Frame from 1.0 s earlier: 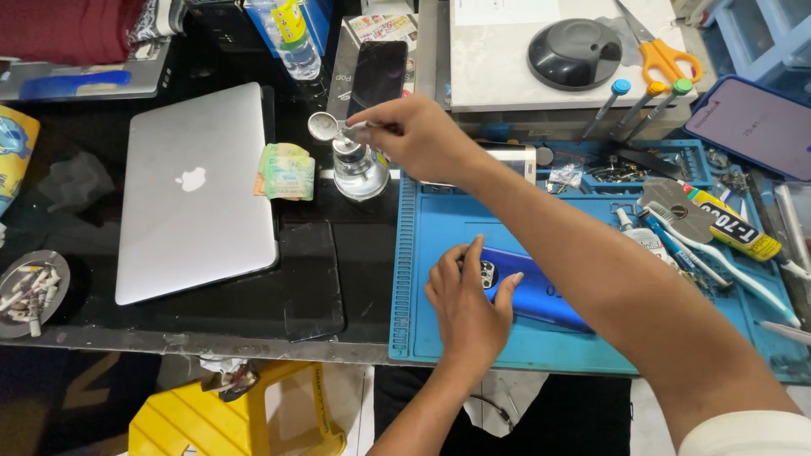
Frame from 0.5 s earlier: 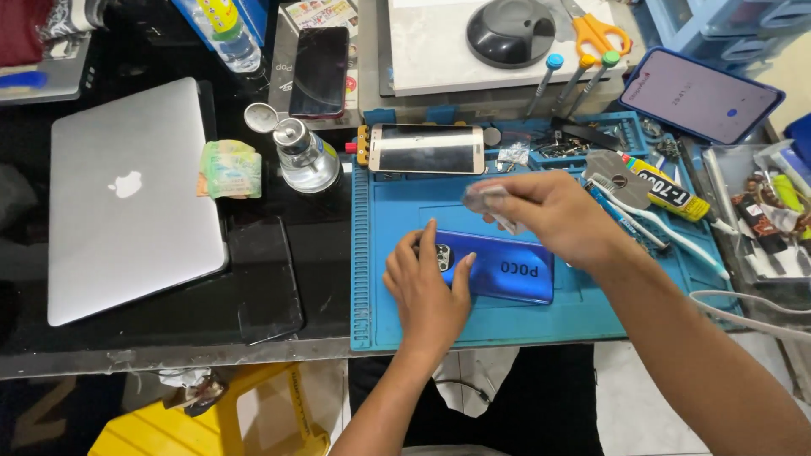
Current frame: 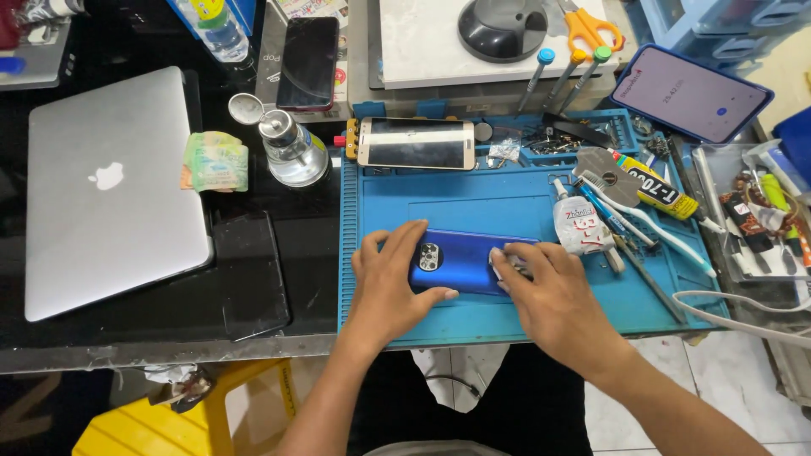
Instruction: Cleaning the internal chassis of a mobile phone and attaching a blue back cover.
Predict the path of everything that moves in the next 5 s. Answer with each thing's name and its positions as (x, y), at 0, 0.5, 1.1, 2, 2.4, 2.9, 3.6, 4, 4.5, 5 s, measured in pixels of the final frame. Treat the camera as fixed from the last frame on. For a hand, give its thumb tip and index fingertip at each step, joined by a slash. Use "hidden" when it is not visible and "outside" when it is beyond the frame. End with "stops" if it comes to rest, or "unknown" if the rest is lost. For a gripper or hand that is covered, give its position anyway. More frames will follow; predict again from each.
small white cleaning wipe: (509, 266) (473, 275) (455, 253) (481, 258) (469, 246) (480, 258) (521, 243) (523, 251) (500, 236) (498, 255)
left hand: (449, 300)/(425, 226) (458, 295)/(422, 226) (454, 295)/(424, 222) (437, 294)/(439, 251) (454, 303)/(441, 250) (452, 303)/(441, 249) (450, 296)/(440, 239) (446, 296)/(432, 250) (442, 294)/(429, 263) (444, 296)/(418, 239)
right hand: (511, 283)/(495, 262) (467, 323)/(471, 277) (444, 313)/(453, 256) (459, 317)/(481, 258) (444, 316)/(460, 252) (436, 357)/(464, 264) (463, 320)/(504, 245) (473, 332)/(509, 256) (445, 313)/(482, 237) (441, 339)/(478, 257)

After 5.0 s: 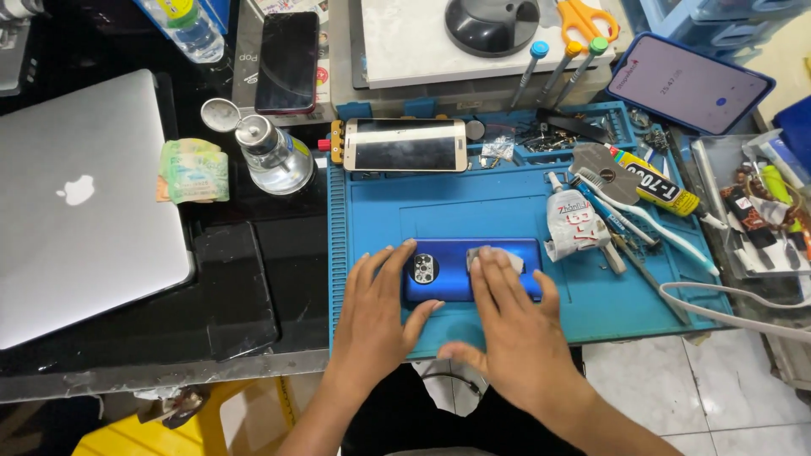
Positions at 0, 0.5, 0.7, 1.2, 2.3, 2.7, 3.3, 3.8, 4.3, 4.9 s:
small white cleaning wipe: (494, 260) (479, 273) (515, 260) (519, 254) (548, 281) (505, 283) (485, 284) (524, 272) (525, 281) (505, 260)
left hand: (440, 305)/(411, 246) (438, 304)/(407, 241) (441, 306)/(406, 241) (441, 305)/(407, 240) (438, 302)/(425, 248) (416, 312)/(421, 243) (417, 332)/(419, 245) (423, 303)/(407, 229) (440, 303)/(407, 246) (450, 290)/(428, 250)
right hand: (438, 349)/(474, 262) (428, 372)/(459, 277) (460, 336)/(496, 259) (463, 331)/(500, 258) (468, 360)/(530, 281) (475, 400)/(484, 301) (476, 399)/(468, 303) (518, 334)/(513, 277) (528, 300)/(517, 287) (518, 266)/(505, 262)

